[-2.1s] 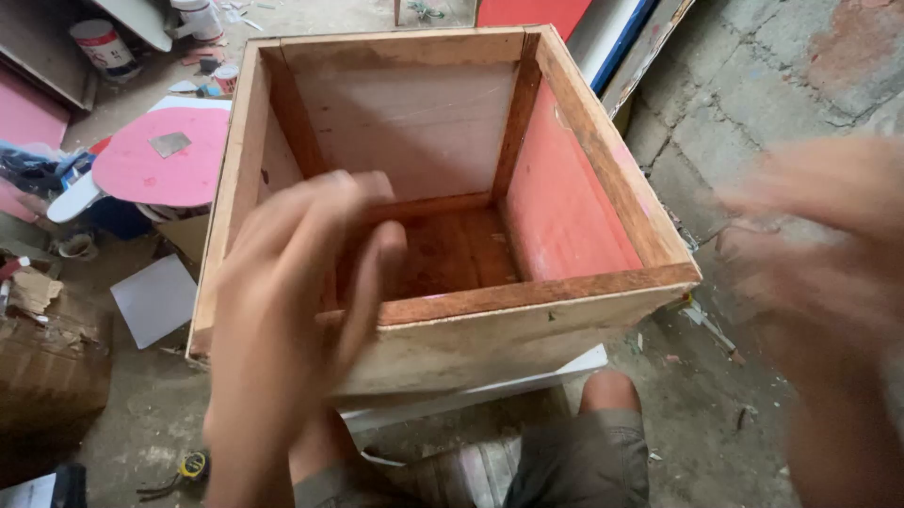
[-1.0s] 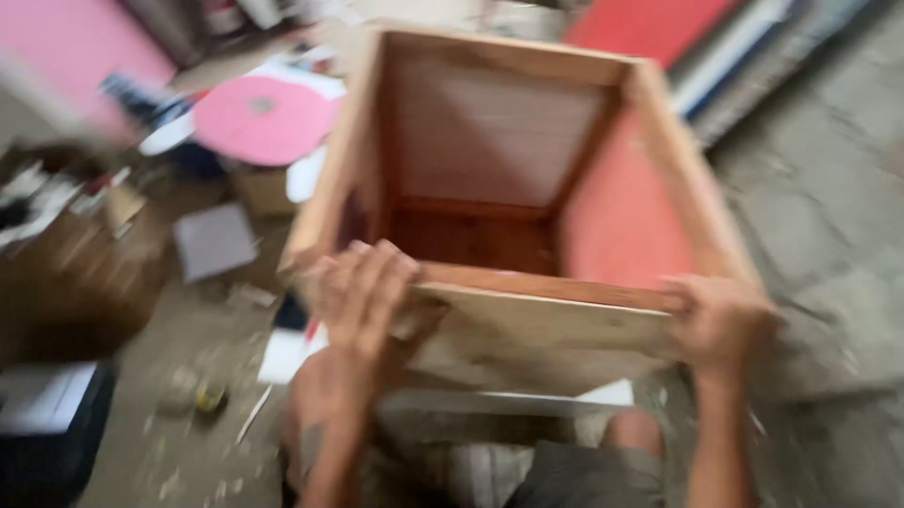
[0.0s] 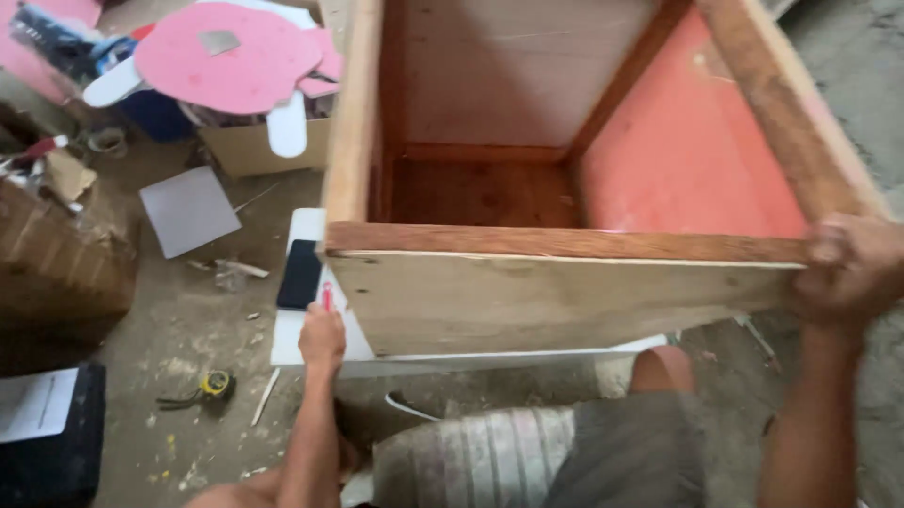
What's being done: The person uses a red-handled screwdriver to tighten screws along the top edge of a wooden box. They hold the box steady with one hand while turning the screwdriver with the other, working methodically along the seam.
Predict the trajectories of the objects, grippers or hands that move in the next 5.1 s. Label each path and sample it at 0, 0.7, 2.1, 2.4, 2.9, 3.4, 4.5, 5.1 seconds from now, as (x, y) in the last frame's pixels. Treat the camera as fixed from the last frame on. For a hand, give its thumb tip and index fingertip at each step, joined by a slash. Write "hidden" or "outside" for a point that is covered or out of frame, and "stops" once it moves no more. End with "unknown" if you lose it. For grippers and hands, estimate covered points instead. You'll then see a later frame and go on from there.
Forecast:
open wooden box: (565, 176) (679, 234) (631, 229) (620, 204) (626, 169) (623, 153) (526, 185) (517, 164)
red-handled screwdriver: (328, 295) (684, 410) (795, 393) (788, 393) (721, 401) (731, 360) (876, 216) (859, 218)
left hand: (330, 308)/(322, 314) (649, 485)/(639, 438) (729, 273)/(705, 243) (698, 258)/(674, 242) (687, 250)/(674, 257) (691, 204)/(695, 191) (293, 290)/(262, 279) (328, 323)/(330, 325)
right hand: (831, 240)/(813, 252) outside/(625, 446) (823, 443)/(820, 396) (806, 441)/(828, 416) (768, 448)/(729, 417) (761, 431)/(762, 389) (841, 235)/(844, 218) (816, 235)/(809, 229)

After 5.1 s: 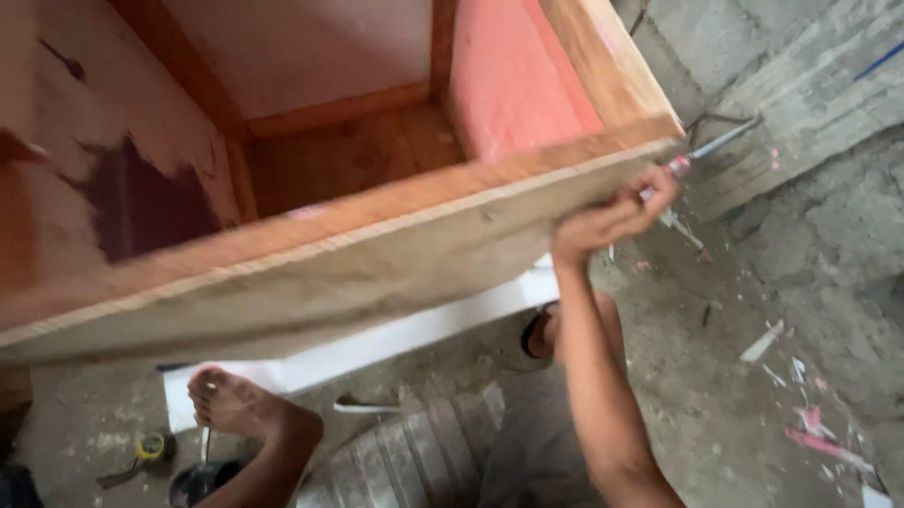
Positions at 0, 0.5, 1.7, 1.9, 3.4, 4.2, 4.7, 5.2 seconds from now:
open wooden box: (325, 176) (331, 169) (347, 186) (352, 189) (340, 193) (296, 140) (295, 138) (285, 133)
red-handled screwdriver: (681, 165) (717, 284) (585, 363) (615, 391) (679, 401) (570, 134) (608, 129) (588, 163)
left hand: (208, 383)/(214, 383) (102, 156)/(87, 145) (428, 277)/(409, 242) (432, 273)/(400, 255) (332, 135)/(254, 150) (315, 13)/(246, 59) (319, 49)/(256, 70) (330, 65)/(264, 84)
right hand: (636, 198)/(632, 191) (647, 301)/(667, 276) (604, 412)/(609, 362) (640, 454)/(638, 387) (681, 444)/(704, 423) (572, 171)/(600, 141) (611, 157)/(633, 131) (591, 198)/(612, 174)

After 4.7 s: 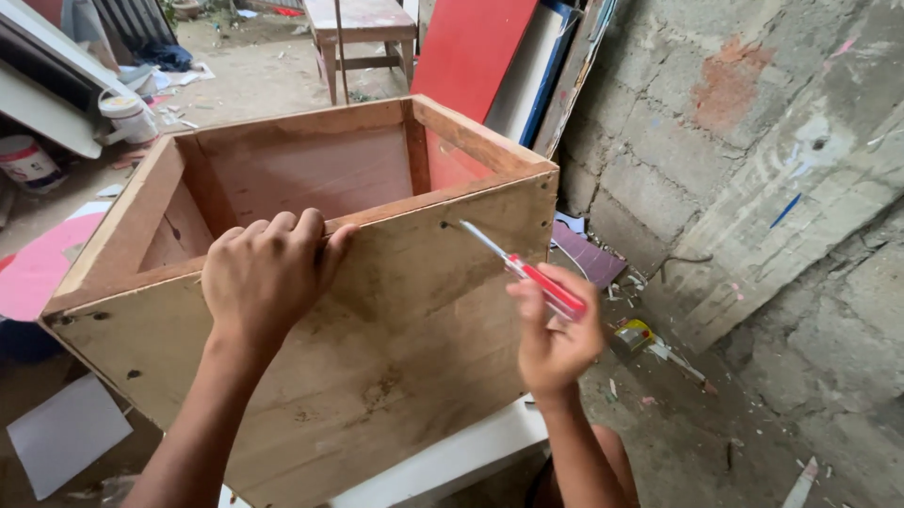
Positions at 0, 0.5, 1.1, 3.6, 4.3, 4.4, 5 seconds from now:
open wooden box: (325, 282) (319, 279) (320, 286) (291, 264) (293, 289) (294, 281) (296, 269)
red-handled screwdriver: (521, 268) (509, 289) (513, 321) (489, 302) (488, 295) stops
left hand: (344, 231)/(304, 244) (350, 239)/(308, 252) (354, 287)/(319, 269) (327, 415)/(320, 404) (470, 282)/(470, 262) (472, 279)/(473, 266) (454, 259)/(442, 262)
right hand: (525, 285)/(538, 269) (513, 310)/(526, 295) (508, 350)/(540, 325) (548, 331)/(531, 375) (531, 329)/(537, 301) (536, 335)/(527, 309) (536, 350)/(527, 324)

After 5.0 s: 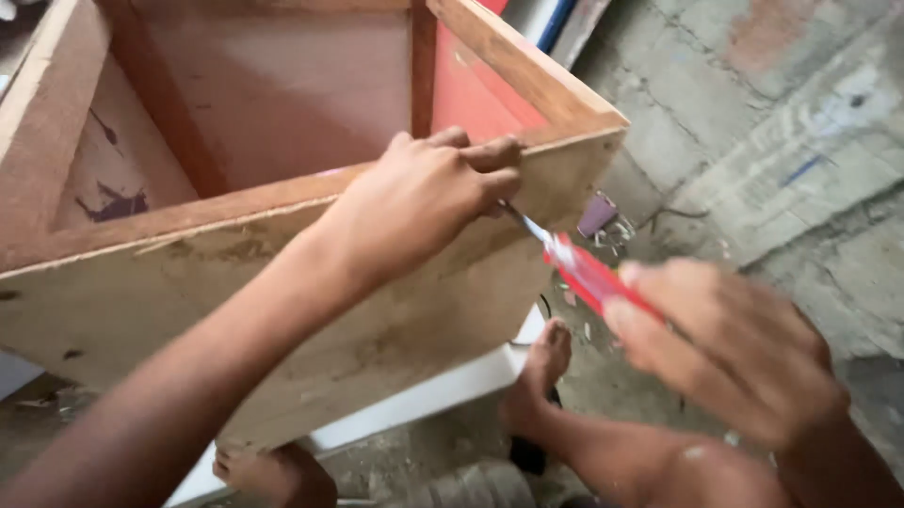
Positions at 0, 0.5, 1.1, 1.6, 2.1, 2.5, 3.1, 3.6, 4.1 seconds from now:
open wooden box: (297, 198) (324, 176) (310, 184) (316, 184) (320, 188) (320, 187) (329, 187) (304, 195) (297, 199)
red-handled screwdriver: (568, 258) (579, 263) (581, 272) (566, 271) (573, 259) (565, 268) (569, 274) (559, 265) (576, 271)
left hand: (503, 202)/(486, 205) (485, 189)/(482, 185) (456, 182)/(478, 163) (476, 190)/(489, 188) (448, 174)/(479, 156) (479, 181)/(484, 181) (484, 173)/(489, 175) (411, 182)/(398, 181) (447, 189)/(405, 183)
right hand: (622, 336)/(617, 303) (618, 357)/(660, 316) (643, 351)/(678, 354) (583, 341)/(596, 325) (604, 270)/(600, 257) (580, 321)/(599, 310) (575, 354)/(604, 289) (569, 295)/(560, 270) (573, 328)/(580, 263)

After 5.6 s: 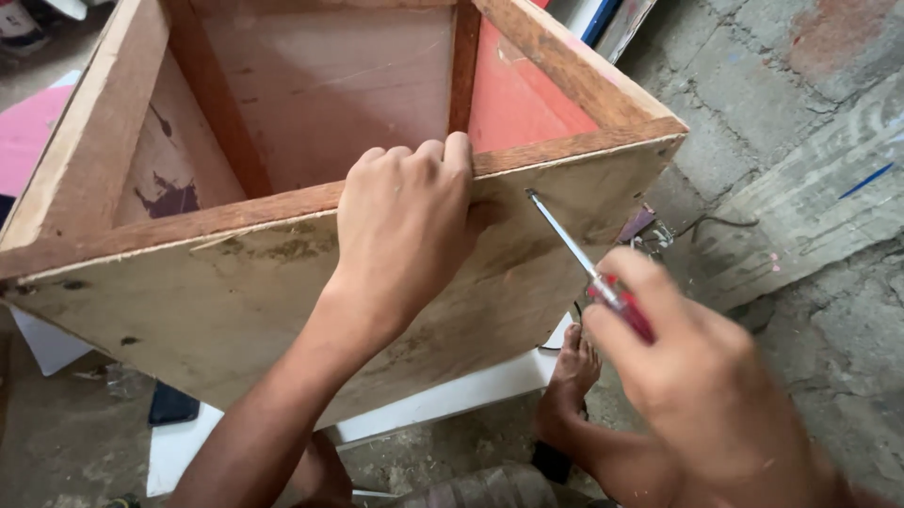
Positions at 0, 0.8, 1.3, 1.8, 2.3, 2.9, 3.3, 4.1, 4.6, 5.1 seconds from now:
red-handled screwdriver: (600, 282) (620, 272) (592, 289) (611, 284) (606, 280) (632, 271) (602, 296) (604, 275) (600, 278) (601, 285)
left hand: (481, 207)/(445, 189) (496, 211)/(446, 186) (453, 188)/(451, 190) (485, 224)/(536, 168) (517, 192)/(525, 198) (528, 197)/(523, 198) (525, 190)/(522, 203) (607, 292)/(616, 285) (588, 312)/(617, 269) (604, 286)/(614, 278)
right hand: (615, 327)/(598, 316) (652, 304)/(619, 292) (601, 308)/(596, 303) (631, 272)/(603, 259) (691, 302)/(648, 250) (688, 344)/(712, 323) (634, 402)/(664, 365) (671, 351)/(677, 402) (642, 355)/(670, 337) (653, 380)/(669, 341)

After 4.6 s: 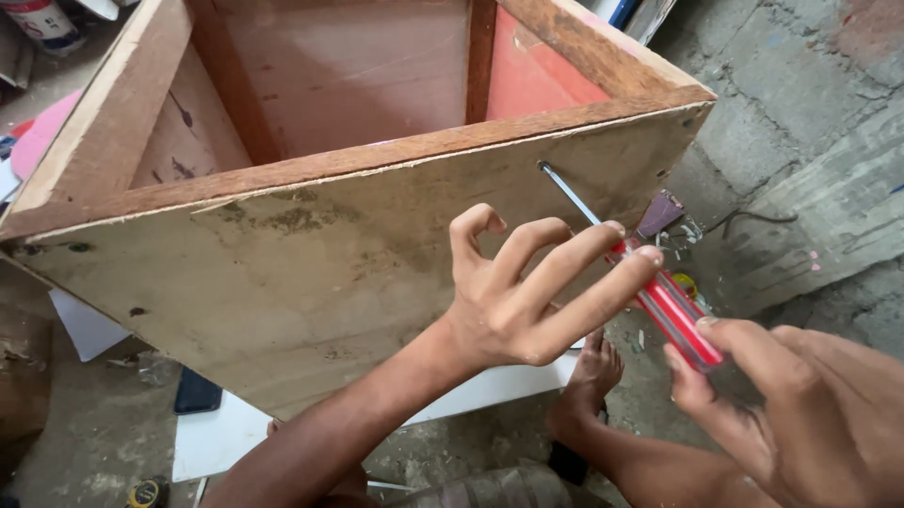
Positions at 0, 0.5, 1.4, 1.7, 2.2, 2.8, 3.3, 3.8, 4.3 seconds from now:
left hand: (619, 298)/(651, 252) (636, 270)/(648, 261) (661, 303)/(678, 265) (654, 314)/(664, 295) (666, 311)/(702, 325) (652, 330)/(698, 298) (653, 344)/(673, 307) (668, 325)/(684, 305) (702, 296)/(688, 289)
right hand: (679, 348)/(711, 328) (690, 377)/(708, 335) (693, 333)/(730, 328) (665, 365)/(709, 360) (702, 389)/(738, 318) (680, 383)/(717, 336) (678, 382)/(703, 329) (631, 389)/(713, 327) (644, 403)/(707, 382)

